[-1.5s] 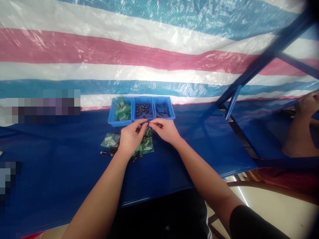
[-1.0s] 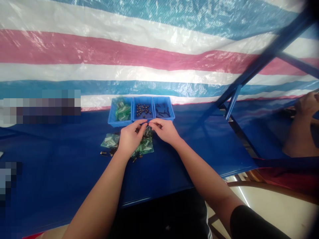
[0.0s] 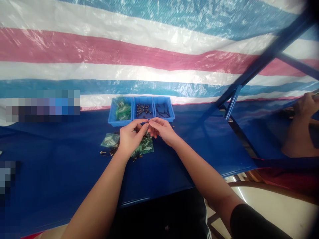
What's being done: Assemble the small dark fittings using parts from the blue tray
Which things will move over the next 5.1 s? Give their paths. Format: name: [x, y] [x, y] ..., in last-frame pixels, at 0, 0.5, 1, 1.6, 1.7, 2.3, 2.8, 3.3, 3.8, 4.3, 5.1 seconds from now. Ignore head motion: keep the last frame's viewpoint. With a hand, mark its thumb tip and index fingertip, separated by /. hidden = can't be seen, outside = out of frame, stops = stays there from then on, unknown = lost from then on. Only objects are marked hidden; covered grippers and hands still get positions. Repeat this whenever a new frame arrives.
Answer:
small dark fitting: [148, 123] [148, 123] [147, 123] [149, 122] [148, 122] [149, 122] [165, 114] hidden hidden hidden hidden
right hand: [149, 121]/[149, 125] [149, 122]/[150, 123] [149, 124]/[149, 123] [150, 123]/[149, 119] [150, 123]/[149, 120] [151, 123]/[150, 121] [166, 114]/[166, 112] [168, 110]/[169, 108] [159, 123]/[157, 123] [159, 127]/[157, 123] [160, 127]/[157, 125]

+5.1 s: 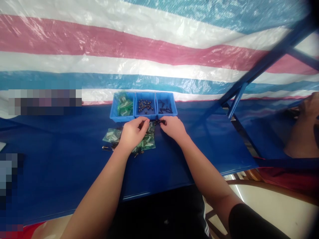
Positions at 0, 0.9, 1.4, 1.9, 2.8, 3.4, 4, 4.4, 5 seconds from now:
small dark fitting: [161, 121] [153, 120] [150, 119] stops
right hand: [162, 123]/[159, 121] [156, 120]/[154, 120] [151, 120]/[150, 119] [150, 123]/[149, 119] [151, 122]/[150, 118] [150, 122]/[150, 119] stops

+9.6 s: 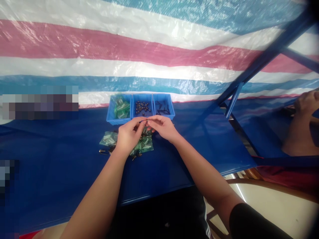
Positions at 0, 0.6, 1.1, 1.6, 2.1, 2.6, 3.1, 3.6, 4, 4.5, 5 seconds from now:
small dark fitting: [147, 120] [146, 120] [151, 123] [155, 122] hidden hidden hidden hidden hidden hidden hidden
right hand: [147, 122]/[146, 120] [147, 125]/[146, 118] [149, 123]/[149, 121] [158, 122]/[155, 122] [153, 128]/[153, 126] [150, 127]/[153, 125] [150, 127]/[149, 126] [151, 127]/[149, 126] [152, 126]/[151, 125] [151, 128]/[150, 126] [151, 127]/[152, 128]

